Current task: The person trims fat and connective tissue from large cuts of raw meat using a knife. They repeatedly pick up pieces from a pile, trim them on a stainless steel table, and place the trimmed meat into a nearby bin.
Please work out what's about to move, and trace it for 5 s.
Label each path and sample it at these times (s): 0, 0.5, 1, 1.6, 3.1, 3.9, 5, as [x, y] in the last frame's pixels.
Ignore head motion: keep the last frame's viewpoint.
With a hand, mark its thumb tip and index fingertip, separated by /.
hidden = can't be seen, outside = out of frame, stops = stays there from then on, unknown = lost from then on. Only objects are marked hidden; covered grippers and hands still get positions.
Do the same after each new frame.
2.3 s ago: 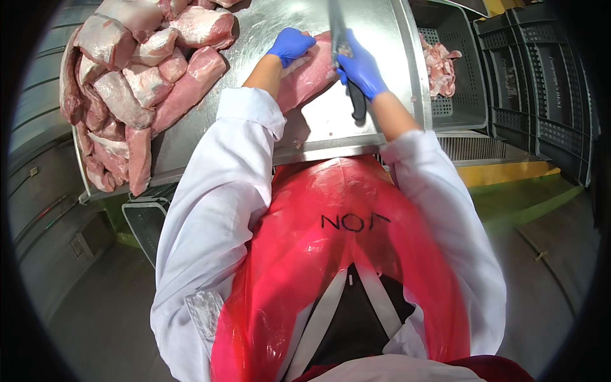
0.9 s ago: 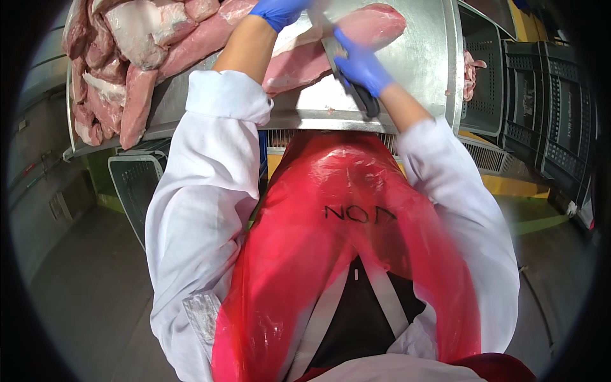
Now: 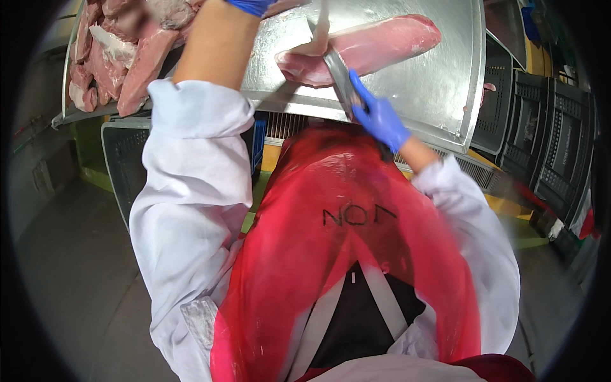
large black-handled knife: [344, 86] [305, 78] [363, 31] [424, 45] [414, 107] [424, 69] [416, 50]
lean pink pork loin: [361, 50] [361, 50] [361, 50] [364, 46] [356, 58] [357, 68] [347, 64]
thin strip of trimmed fat: [318, 29] [458, 24] [550, 58] hidden hidden hidden hidden
long thin strip of meat trimming: hidden hidden hidden hidden [382, 35] [363, 30] [351, 29]
right hand: [354, 103]/[353, 69] [316, 94]/[305, 62] [362, 40]/[368, 8] [419, 58]/[433, 39] [423, 132]/[423, 97] [426, 80]/[433, 52] [417, 56]/[422, 29]

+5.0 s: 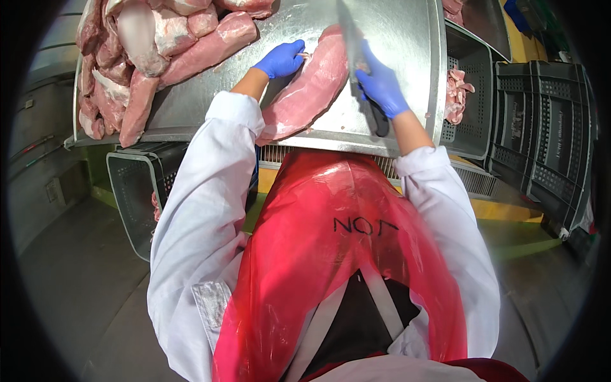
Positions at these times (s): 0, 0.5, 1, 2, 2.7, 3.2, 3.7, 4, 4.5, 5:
large black-handled knife: [358, 65] [346, 93] [324, 111] [314, 108] [338, 116] [415, 138] [445, 145] [448, 129] [393, 97] [333, 114]
lean pink pork loin: [311, 88] [315, 91] [311, 93] [289, 91] [298, 84] outside [488, 13] [488, 13] hidden hidden
short cut piece of pork loin: hidden hidden hidden hidden [344, 68] [344, 68] [359, 47] outside hidden hidden
long thin strip of meat trimming: [305, 55] [329, 64] [297, 83] [127, 201] [154, 187] hidden hidden hidden hidden hidden
left hand: [302, 56]/[301, 51] [323, 58]/[325, 54] [302, 48]/[306, 47] [87, 250]/[80, 240] [300, 94]/[285, 69] outside [353, 25]/[350, 19] outside [158, 147]/[150, 142] [134, 111]/[124, 105]
right hand: [358, 71]/[363, 42] [345, 92]/[337, 63] [329, 111]/[318, 80] [316, 124]/[320, 91] [350, 132]/[341, 100] [418, 161]/[427, 128] [440, 174]/[455, 148] [443, 144]/[453, 119] [399, 116]/[399, 83] [351, 142]/[346, 105]

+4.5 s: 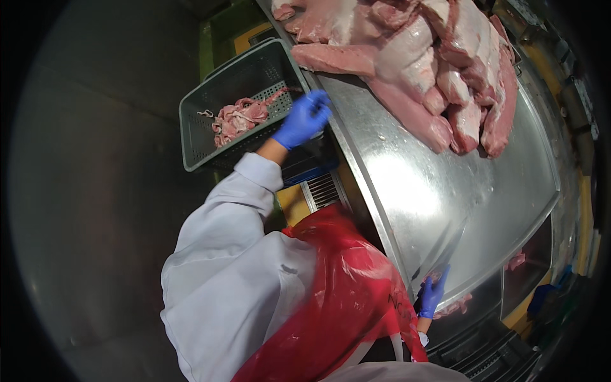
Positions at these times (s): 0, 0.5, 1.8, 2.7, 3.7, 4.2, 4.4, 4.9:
large black-handled knife: [439, 267] [411, 239] [442, 274] [440, 232] [438, 283] [413, 242] [378, 228] [385, 154]
pork loin with white fat cap: [336, 59] [339, 60] [444, 208] stops
honing steel with black handle: hidden hidden [310, 44] hidden [396, 146] [366, 166] [363, 181] [350, 193]
left hand: [329, 110]/[328, 98] [324, 54]/[324, 40] [374, 87]/[379, 83] outside [388, 157]/[387, 152] [348, 181]/[340, 173] [341, 203]/[332, 204] [336, 213]/[331, 223]
right hand: [429, 279]/[450, 265] [400, 263]/[423, 245] [423, 285]/[449, 280] [419, 251]/[444, 243] [420, 299]/[444, 289] [401, 265]/[417, 250] [380, 251]/[392, 224] [379, 165]/[393, 146]

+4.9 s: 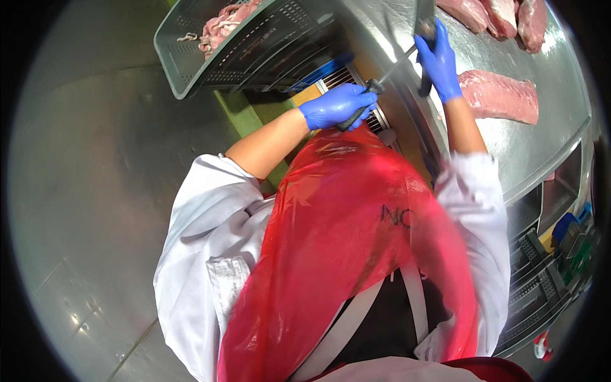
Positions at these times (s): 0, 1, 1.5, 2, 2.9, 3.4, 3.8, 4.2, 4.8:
large black-handled knife: [426, 27] [504, 117] [579, 276] [561, 224] [521, 164] [509, 137] [519, 115] [521, 124] [488, 138]
pork loin with white fat cap: [492, 96] [492, 96] [492, 96] [492, 96] [512, 113] [505, 95] [506, 99] [506, 99] [498, 96]
honing steel with black handle: [390, 74] [480, 134] outside outside stops
left hand: [378, 97]/[372, 112] [415, 133]/[417, 118] [352, 12]/[353, 17] [422, 26]/outside [511, 130]/[524, 102] [509, 99]/[529, 85] [512, 102]/[532, 83] [512, 105]/[533, 85] [515, 100]/[531, 81]
right hand: [421, 39]/[434, 17] [499, 139]/[488, 145] unknown

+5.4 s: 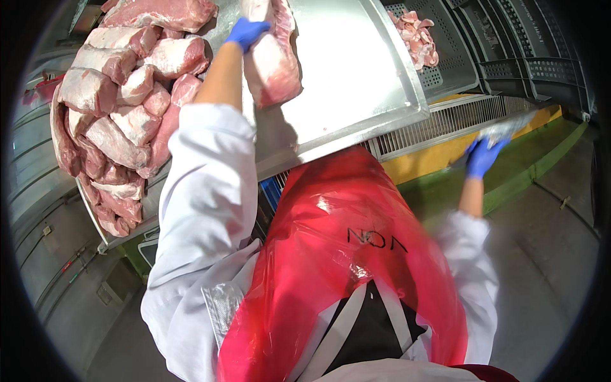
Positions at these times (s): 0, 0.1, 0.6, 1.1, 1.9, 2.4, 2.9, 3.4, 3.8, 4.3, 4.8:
large black-handled knife: [500, 131] [469, 165] [401, 45] [293, 87] [263, 148] [357, 76] [415, 87] [379, 53] [352, 49] [345, 56] [409, 99]
pork loin with white fat cap: [270, 48] [267, 51] [277, 74] [275, 72] [262, 76] [262, 76] [241, 86] [307, 45] [292, 59] [287, 70] [289, 71]
thick red strip of meat trimming: hidden hidden [256, 20] [249, 48] [119, 232] [195, 267] hidden hidden hidden hidden hidden
left hand: [267, 30]/[255, 26] [258, 36]/[261, 35] [267, 25]/[264, 26] [238, 17]/[235, 16] [55, 262]/[48, 248] [169, 249]/[153, 247] [232, 85]/[237, 93] [283, 68]/[269, 52] [286, 69]/[270, 57] [288, 74]/[276, 65] [332, 58]/[321, 46]
right hand: [486, 136]/[506, 131] [465, 177]/[482, 167] [388, 75]/[399, 55] [307, 92]/[282, 75] [287, 144]/[257, 141] [361, 85]/[338, 56] [419, 102]/[414, 69] [376, 61]/[387, 34] [345, 60]/[362, 40] [337, 67]/[353, 40] [405, 119]/[419, 90]

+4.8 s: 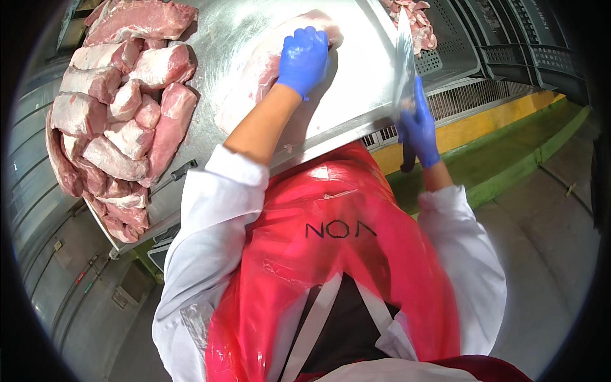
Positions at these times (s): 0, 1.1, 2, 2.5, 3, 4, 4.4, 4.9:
large black-handled knife: [406, 91] [308, 63] [284, 93] [258, 104] [267, 145] [326, 33] [349, 114] [359, 34]
pork loin with white fat cap: [277, 69] [265, 65] [250, 74] [246, 80] [246, 80] [267, 67] [266, 71] [282, 57]
pale strip of pork fat: hidden [267, 33] [238, 73] [210, 101] [165, 165] hidden hidden hidden
left hand: [321, 51]/[309, 40] [249, 10]/[253, 12] outside [125, 11]/[125, 16] [35, 202]/[39, 162] [264, 83]/[250, 62] [267, 84]/[251, 66] [294, 15]/[288, 20]
right hand: [401, 112]/[416, 81] [311, 66]/[295, 38] [307, 98]/[281, 77] [271, 109]/[247, 87] [281, 151]/[250, 134] [325, 49]/[332, 21] [351, 117]/[352, 82] [349, 36]/[360, 7]

